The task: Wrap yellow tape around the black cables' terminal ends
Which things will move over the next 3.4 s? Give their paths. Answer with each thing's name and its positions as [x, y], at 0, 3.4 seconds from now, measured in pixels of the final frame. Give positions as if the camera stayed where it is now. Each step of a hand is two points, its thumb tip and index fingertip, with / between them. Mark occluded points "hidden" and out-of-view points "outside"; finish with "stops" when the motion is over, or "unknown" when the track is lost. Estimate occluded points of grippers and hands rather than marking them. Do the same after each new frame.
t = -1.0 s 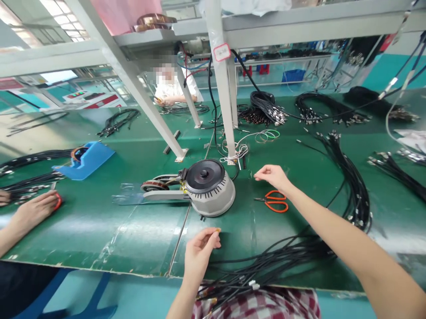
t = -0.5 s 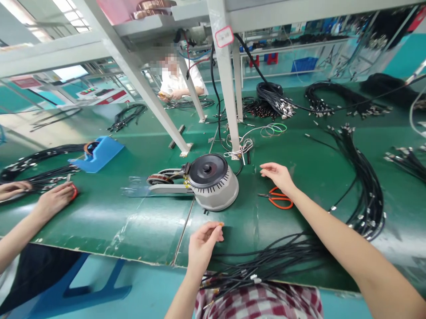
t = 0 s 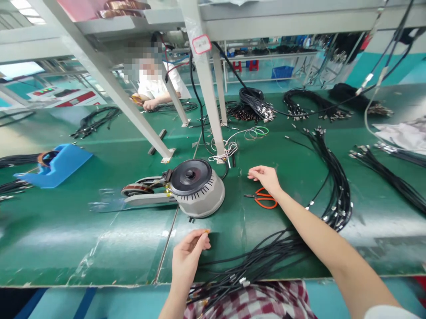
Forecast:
small piece of yellow tape: [208, 231] [214, 246]
left hand: [208, 235]/[208, 232] [215, 245]/[220, 245]

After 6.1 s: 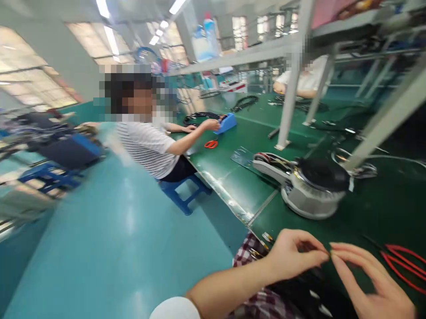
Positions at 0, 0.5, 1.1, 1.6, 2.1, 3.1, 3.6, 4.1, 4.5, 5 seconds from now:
single black cable with metal terminal: hidden hidden hidden hidden hidden [294, 253] [314, 255] [323, 263] stops
small piece of yellow tape: [329, 254] [332, 244] [328, 248] [331, 248] [327, 251] [324, 256] [337, 259] [324, 238] stops
left hand: [339, 263]/[329, 257] [330, 247]/[329, 249] [328, 249]/[330, 254] [327, 253]/[332, 257] [324, 253]/[327, 257] [271, 235]/[270, 236] [300, 227]/[295, 224] [329, 252]/[322, 229] [327, 254]/[325, 230] [328, 255]/[325, 231]
right hand: [337, 263]/[336, 258] [338, 249]/[335, 250] [331, 257]/[334, 243] [341, 258]/[333, 252] [336, 260]/[329, 254] [330, 262]/[324, 261] [339, 257]/[331, 258] [325, 240]/[326, 244] [324, 243]/[326, 247] [325, 244]/[327, 249]

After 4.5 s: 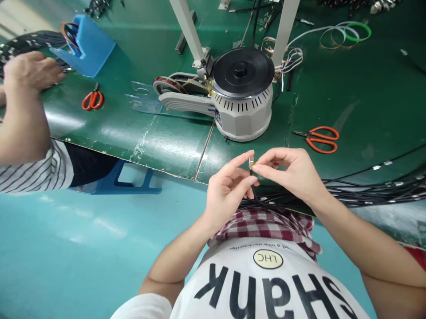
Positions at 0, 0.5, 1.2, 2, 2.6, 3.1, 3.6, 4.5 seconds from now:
small piece of yellow tape: [254, 165] [253, 167] [251, 170] [250, 168] [249, 169] [247, 170] [247, 172] [251, 173]
left hand: [257, 178]/[253, 153] [258, 179]/[254, 153] [253, 169]/[255, 160] [256, 179]/[248, 177] [254, 177]/[247, 178] [251, 176]/[246, 176] [252, 177]/[247, 184] [256, 182]/[253, 184]
right hand: [253, 169]/[256, 171] [254, 169]/[258, 172] [250, 171]/[256, 177] [255, 169]/[254, 173] [252, 170]/[251, 173] [252, 169]/[250, 173] [248, 170]/[247, 172] [251, 175]/[251, 175]

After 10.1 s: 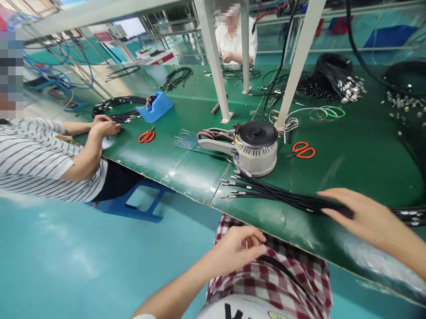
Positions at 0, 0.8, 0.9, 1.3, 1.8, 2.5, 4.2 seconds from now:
orange-handled scissors: [302, 152] [302, 152] [302, 152] [310, 166] [350, 219] [345, 229] hidden
bundle of black cables: [289, 228] [327, 201] stops
single black cable with metal terminal: hidden [263, 207] [285, 210] [317, 201] [303, 200] [299, 207] [293, 210]
left hand: [265, 253]/[266, 248] [260, 188]/[269, 191] [270, 196]/[280, 200] [299, 194]/[300, 192] [309, 210]/[306, 210] [307, 218]/[305, 218] [301, 221]/[299, 221]

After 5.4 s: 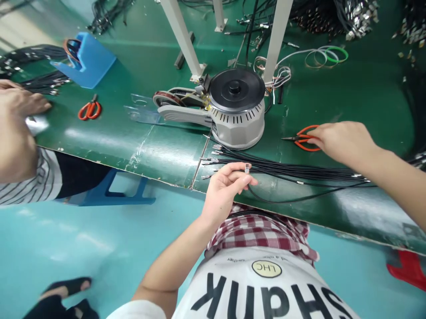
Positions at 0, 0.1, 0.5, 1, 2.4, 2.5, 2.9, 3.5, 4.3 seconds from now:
single black cable with metal terminal: [270, 201] [270, 198] [271, 203] [267, 203] [259, 199] stops
clear plastic tape dispenser lid: [142, 110] [142, 110] [142, 110] [142, 110] [142, 108] [141, 109] [144, 110] [123, 24] [179, 72]
left hand: [251, 176]/[250, 168] [249, 174]/[249, 171] [238, 170]/[243, 176] [236, 175]/[238, 177] [126, 110]/[134, 115] [126, 110]/[134, 116] [114, 106]/[122, 111] [135, 43]/outside [175, 134]/[179, 130]

